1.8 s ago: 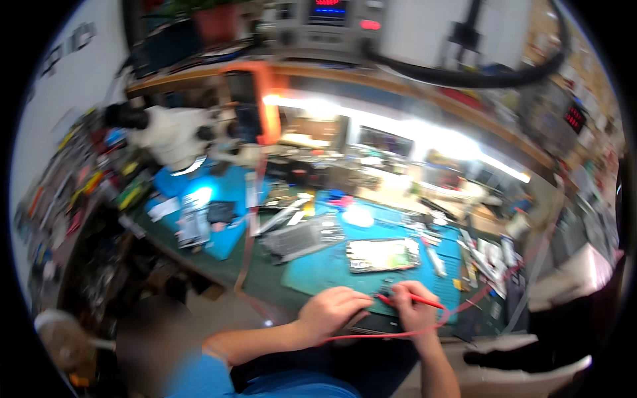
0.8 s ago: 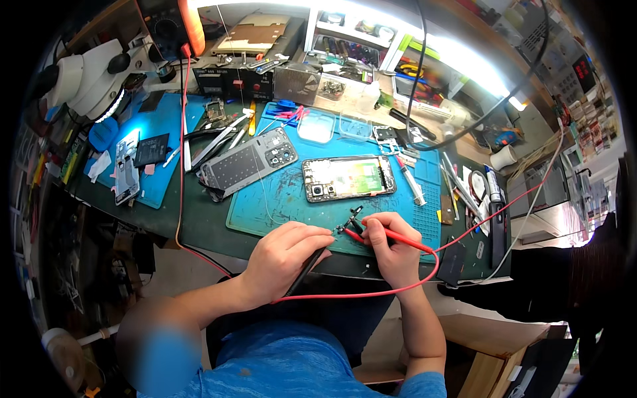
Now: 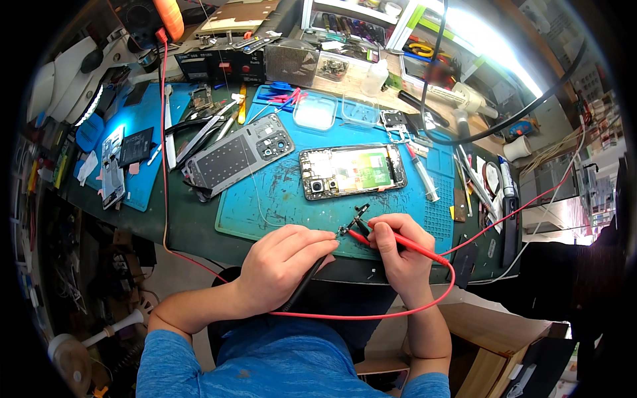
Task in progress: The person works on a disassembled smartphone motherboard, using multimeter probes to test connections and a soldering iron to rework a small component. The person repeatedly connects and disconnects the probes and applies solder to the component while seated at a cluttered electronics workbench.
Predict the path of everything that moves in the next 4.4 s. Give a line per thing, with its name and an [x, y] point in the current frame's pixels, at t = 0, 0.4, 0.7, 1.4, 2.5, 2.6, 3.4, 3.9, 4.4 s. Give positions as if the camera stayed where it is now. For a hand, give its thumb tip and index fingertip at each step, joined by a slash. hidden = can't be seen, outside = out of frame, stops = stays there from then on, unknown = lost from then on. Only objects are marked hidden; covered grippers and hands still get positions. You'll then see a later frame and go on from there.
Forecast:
red multimeter probe: [411, 246] [412, 247] [396, 250] [397, 247] [419, 261] [425, 268] [290, 292] hidden hidden
black multimeter probe: [307, 279] [305, 283] [303, 295] [298, 304] [306, 282] [306, 280] hidden hidden hidden
opened smartphone with exposed motherboard: [352, 171] [352, 171] [352, 171] [352, 171] [352, 171] [352, 171] [352, 171] [361, 170] [353, 239]
small narrow black circuit board: [353, 220] [353, 220] [353, 220] [353, 220] [353, 220] [353, 220] [360, 224] [376, 220] [379, 221]
red and black alligator clip lead: [360, 234] [360, 234] [360, 234] [360, 234] [360, 234] [360, 234] [378, 233] [391, 218] [393, 222]
left hand: [328, 261]/[334, 245] [328, 262]/[334, 244] [329, 262]/[334, 244] [332, 263]/[336, 246] [333, 259]/[336, 242] [331, 260]/[335, 245] [267, 310]/[282, 309] [350, 199]/[356, 142] [322, 246]/[377, 200]
right hand: [375, 225]/[372, 223] [375, 227]/[372, 225] [356, 243]/[360, 233] [355, 242]/[359, 232] [381, 237]/[387, 226] [397, 240]/[404, 228] [367, 237]/[379, 224] [398, 225]/[401, 224] [391, 235]/[400, 226]

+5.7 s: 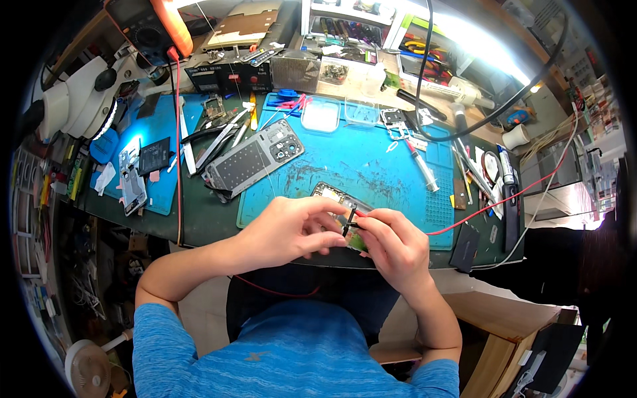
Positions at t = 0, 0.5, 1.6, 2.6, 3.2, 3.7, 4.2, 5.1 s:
opened smartphone with exposed motherboard: [346, 217] [338, 225] [338, 226] [338, 227] [337, 227] [341, 221] stops
small narrow black circuit board: [349, 222] [342, 221] [339, 222] stops
red and black alligator clip lead: [360, 219] [353, 218] [350, 222] [349, 222] [351, 220] [351, 219] [349, 218] [350, 228]
left hand: [335, 235]/[343, 217] [309, 248]/[332, 196] [305, 256]/[331, 212] [306, 253]/[330, 213] [307, 249]/[329, 213] [309, 254]/[331, 226] [305, 251]/[328, 227] [298, 249]/[325, 230]
right hand: [362, 232]/[361, 217] [361, 234]/[356, 212] [359, 235]/[352, 216] [358, 235]/[351, 215] [352, 245]/[350, 225] [356, 243]/[353, 226] [354, 242]/[350, 227] [356, 249]/[343, 234]

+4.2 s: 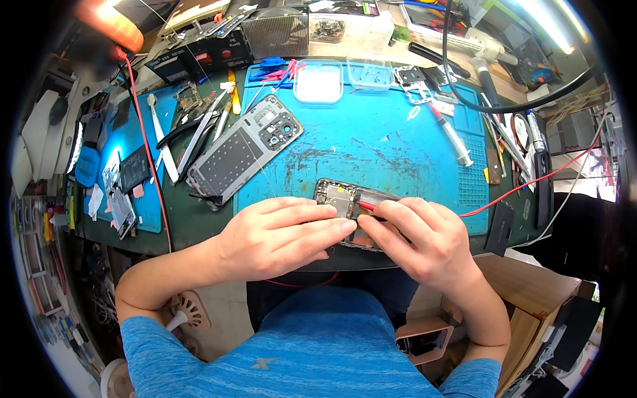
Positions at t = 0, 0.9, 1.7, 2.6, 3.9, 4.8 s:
small narrow black circuit board: [354, 213] [355, 213] [355, 216] [354, 220] [364, 208] [371, 238]
red and black alligator clip lead: [369, 208] [369, 215] [363, 211] [365, 200] [389, 219] [404, 269]
left hand: [320, 251]/[345, 225] [311, 249]/[341, 226] [314, 251]/[342, 228] [316, 252]/[343, 225] [364, 236]/[370, 214] [361, 249]/[367, 236]
right hand: [377, 235]/[372, 220] [380, 243]/[364, 229] [382, 251]/[364, 228] [374, 242]/[372, 217] [389, 235]/[380, 217] [376, 251]/[381, 234]

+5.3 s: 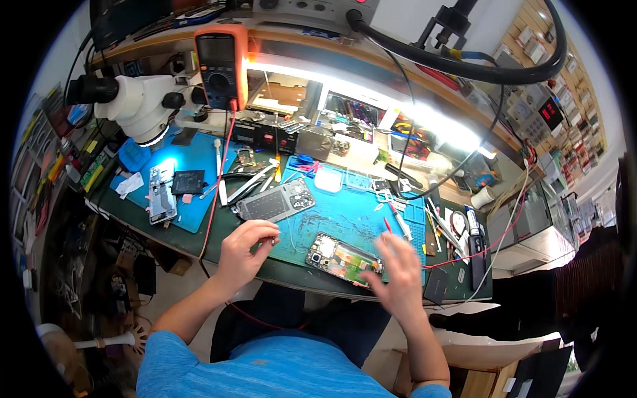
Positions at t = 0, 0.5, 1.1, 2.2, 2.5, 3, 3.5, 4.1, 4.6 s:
opened smartphone with exposed motherboard: [344, 262] [405, 226] [418, 227] stops
small narrow black circuit board: [271, 239] [303, 240] [338, 240] [338, 240] [338, 249] [331, 238] [336, 240] [344, 240] [333, 244]
red and black alligator clip lead: [387, 227] [381, 256] stops
blue and yellow soldering iron: hidden hidden hidden [359, 235] [368, 235] [386, 240] [356, 222] [363, 224] [354, 233]
left hand: [275, 242]/[279, 235] [319, 250]/[329, 243] [297, 258]/[298, 251] [314, 225]/[323, 202] [323, 247]/[333, 230] [309, 233]/[311, 224] [321, 246]/[330, 235] [323, 246]/[329, 233] [311, 251]/[322, 239]
right hand: [363, 277]/[380, 240] [395, 245]/[419, 224] [409, 196]/[416, 178] [346, 258]/[345, 244] [350, 254]/[353, 241] [367, 257]/[377, 233] [344, 248]/[345, 226] [344, 247]/[348, 227] [348, 256]/[343, 235]

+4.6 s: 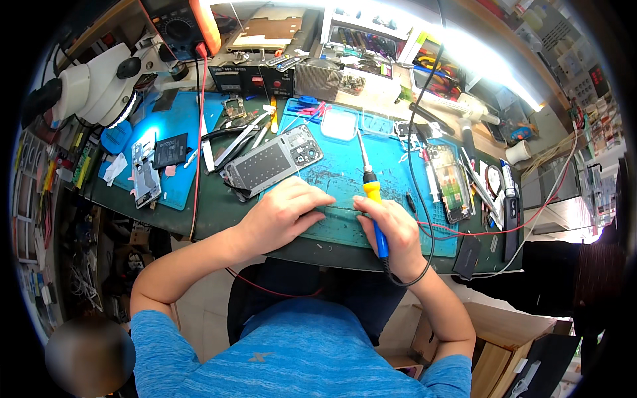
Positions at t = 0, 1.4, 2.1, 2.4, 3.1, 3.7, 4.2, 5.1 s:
small narrow black circuit board: [345, 208] [327, 211] [326, 212] [326, 213] [335, 210] stops
blue and yellow soldering iron: [372, 192] [352, 201] [351, 202] [354, 200] [363, 200] [410, 234] [399, 230] [396, 235]
thin solder wire: [297, 169] [288, 180] [266, 176] [268, 182] [284, 191] [283, 195] stops
left hand: [319, 215]/[332, 200] [303, 223]/[319, 208] [299, 222]/[300, 218] [308, 229]/[304, 224] [317, 225]/[317, 223] [320, 226]/[317, 225] stops
right hand: [365, 220]/[358, 197] [352, 230]/[342, 208] [350, 233]/[343, 211] [350, 234]/[344, 211] [347, 234]/[352, 198] [414, 230]/[419, 231] [404, 225]/[408, 228] [401, 233]/[406, 231]

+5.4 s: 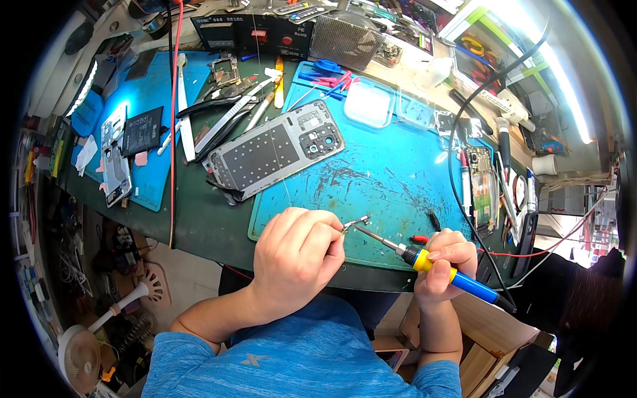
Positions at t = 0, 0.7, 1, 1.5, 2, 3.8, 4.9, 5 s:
blue and yellow soldering iron: [424, 261] [428, 260] [453, 284] hidden hidden [429, 263] [429, 253] [428, 253]
left hand: [334, 236]/[329, 242] [330, 240]/[327, 242] [340, 232]/[333, 235] [344, 225]/[337, 226] [350, 223]/[343, 224] [334, 236]/[332, 239] stops
right hand: [431, 263]/[434, 255] [440, 263]/[439, 256] [421, 295]/[447, 279] unknown

